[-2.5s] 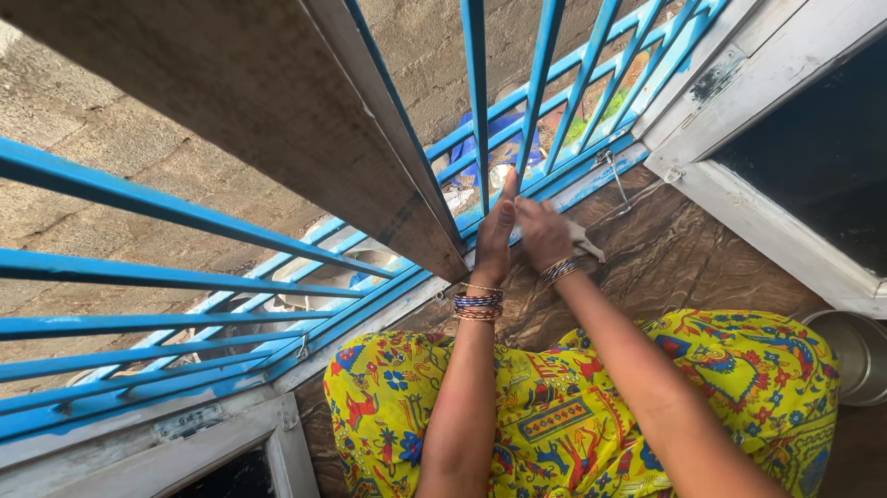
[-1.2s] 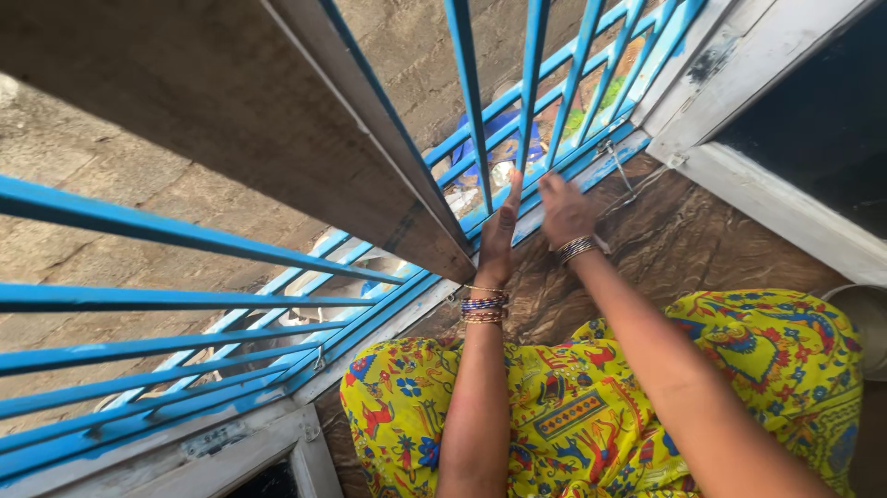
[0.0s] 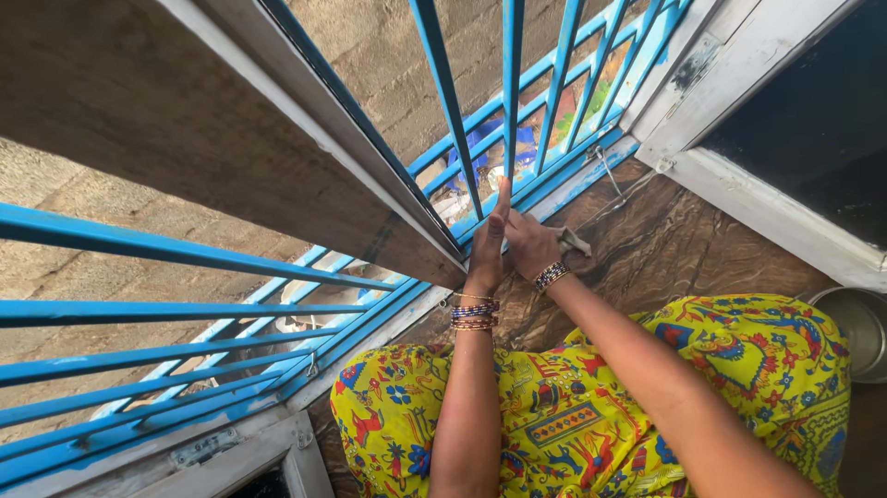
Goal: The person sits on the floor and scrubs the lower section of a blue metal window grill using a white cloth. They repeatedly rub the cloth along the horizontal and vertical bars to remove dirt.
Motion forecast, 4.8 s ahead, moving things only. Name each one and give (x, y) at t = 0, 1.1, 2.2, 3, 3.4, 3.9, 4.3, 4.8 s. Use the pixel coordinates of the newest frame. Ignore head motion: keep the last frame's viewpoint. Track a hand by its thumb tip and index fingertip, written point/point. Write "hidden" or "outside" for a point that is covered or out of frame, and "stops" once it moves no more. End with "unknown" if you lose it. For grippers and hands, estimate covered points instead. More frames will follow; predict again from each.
white cloth: (570, 241) (560, 257) hidden (566, 249) (560, 251) (576, 243) (588, 238) (585, 243)
left hand: (492, 215)/(504, 180) (483, 213)/(509, 182) (482, 223)/(474, 200) (447, 248)/(463, 184) (445, 254)/(464, 185) (475, 241)/(466, 198) (478, 250)/(482, 238) (473, 240)/(483, 225)
right hand: (510, 232)/(502, 224) (507, 252)/(494, 238) (521, 240)/(499, 219) (510, 235)/(493, 220) (505, 249)/(485, 238) (516, 228)/(492, 211) (540, 225)/(521, 205) (530, 233)/(516, 215)

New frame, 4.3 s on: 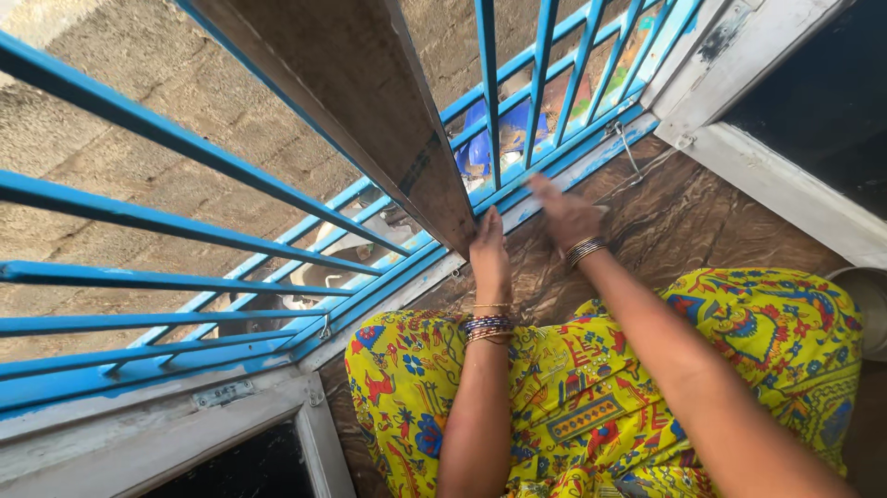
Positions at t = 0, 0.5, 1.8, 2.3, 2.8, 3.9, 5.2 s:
white cloth: (599, 212) (596, 217) (584, 222) (590, 222) (596, 218) (589, 219) hidden
left hand: (493, 218)/(496, 209) (488, 207)/(497, 195) (534, 175)/(490, 123) (544, 235)/(510, 199) (537, 246)/(504, 207) (543, 249)/(504, 208) (540, 239)/(502, 208)
right hand: (552, 200)/(534, 180) (542, 207)/(529, 189) (529, 216)/(526, 190) (528, 216)/(515, 190) (543, 206)/(527, 180) (541, 207)/(519, 190) (525, 214)/(513, 195)

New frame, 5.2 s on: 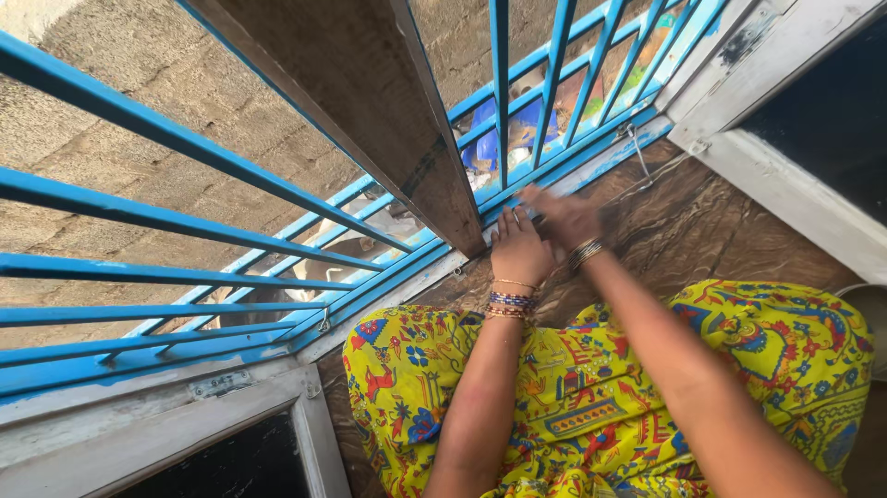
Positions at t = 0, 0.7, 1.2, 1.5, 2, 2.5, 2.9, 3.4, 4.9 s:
white cloth: hidden (616, 219) (620, 216) (623, 214) (607, 186) (592, 159) (613, 156) (584, 182) hidden
left hand: (549, 239)/(513, 205) (575, 246)/(530, 198) (576, 245)/(532, 198) (577, 243)/(532, 197) (575, 245)/(531, 198) (575, 246)/(530, 199) (577, 245)/(531, 199) (575, 245)/(531, 199) (533, 222)/(508, 199)
right hand: (536, 213)/(525, 192) (573, 199)/(551, 182) (595, 184)/(569, 168) (583, 186)/(565, 171) (586, 185)/(565, 168) (602, 165)/(598, 138) (627, 142)/(629, 122) (591, 176)/(581, 162) (539, 193)/(530, 178)

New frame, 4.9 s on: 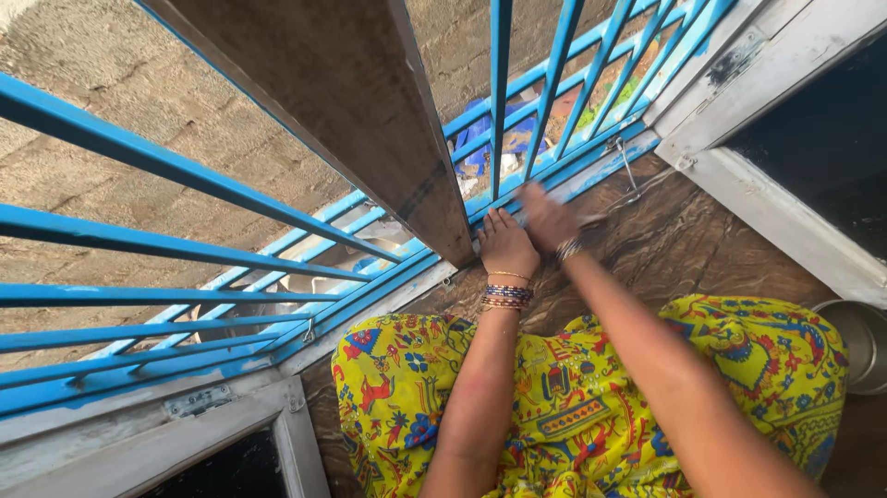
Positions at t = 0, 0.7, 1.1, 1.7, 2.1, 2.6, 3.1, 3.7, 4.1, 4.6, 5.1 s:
white cloth: hidden hidden (577, 235) hidden hidden hidden hidden hidden (600, 195) hidden hidden
left hand: (522, 233)/(497, 210) (525, 229)/(498, 205) (530, 229)/(500, 204) (548, 230)/(506, 202) (552, 220)/(507, 200) (562, 226)/(519, 199) (565, 219)/(518, 196) stops
right hand: (528, 204)/(519, 189) (546, 192)/(533, 174) (509, 222)/(510, 200) (538, 210)/(531, 183) (544, 190)/(555, 181) (562, 202)/(542, 175) (569, 195)/(558, 163) (584, 161)/(586, 150) (606, 165)/(605, 145) (569, 190)/(561, 165) (547, 201)/(533, 180)

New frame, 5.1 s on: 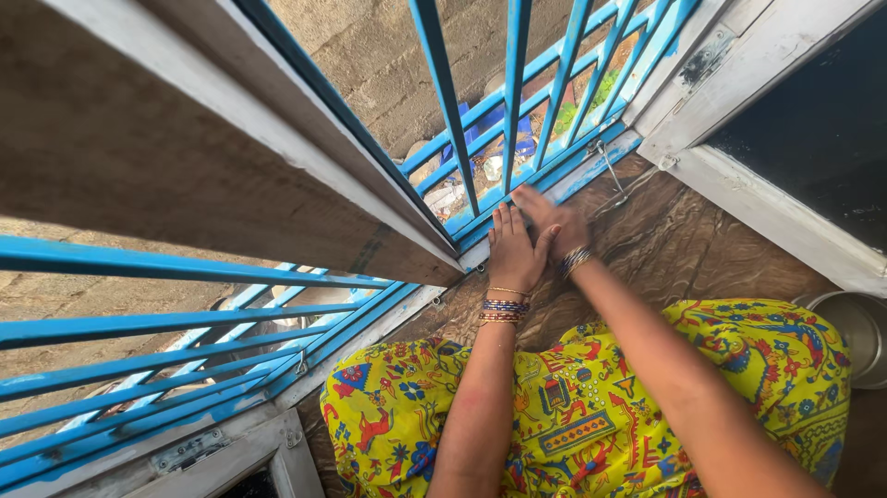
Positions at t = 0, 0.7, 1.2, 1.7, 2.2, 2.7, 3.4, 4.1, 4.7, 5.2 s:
white cloth: hidden (580, 220) (571, 233) hidden hidden hidden hidden (621, 251) (600, 249) (570, 241)
left hand: (556, 229)/(509, 209) (555, 228)/(511, 210) (557, 225)/(508, 208) (572, 229)/(537, 198) (570, 229)/(536, 199) (571, 233)/(539, 201) (558, 224)/(525, 199) (557, 235)/(518, 217) (567, 230)/(535, 205) (552, 218)/(523, 200)
right hand: (537, 213)/(520, 192) (583, 184)/(568, 154) (571, 195)/(558, 162) (540, 205)/(541, 170) (531, 210)/(544, 173) (550, 215)/(515, 193) (543, 219)/(534, 191) (568, 218)/(563, 176) (541, 217)/(538, 191) (580, 202)/(573, 176)

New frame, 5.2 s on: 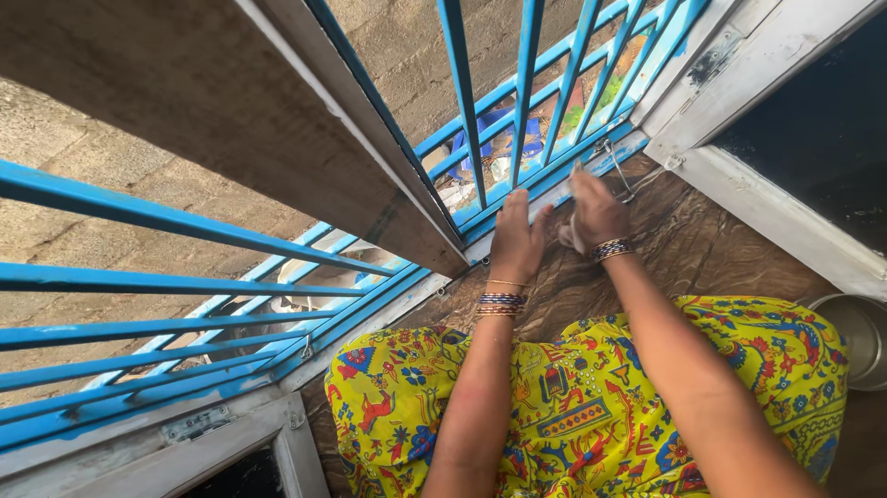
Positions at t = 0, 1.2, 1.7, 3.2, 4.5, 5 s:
white cloth: (570, 232) hidden (553, 268) (557, 210) (548, 227) (544, 243)
left hand: (552, 208)/(525, 190) (489, 191)/(499, 193) (496, 210)/(502, 208) (511, 219)/(503, 202) (517, 228)/(504, 177) (517, 233)/(502, 181)
right hand: (581, 195)/(575, 169) (496, 283)/(494, 242) (543, 236)/(530, 231) (559, 187)/(565, 180) (542, 188)/(536, 179) (534, 202)/(520, 181)

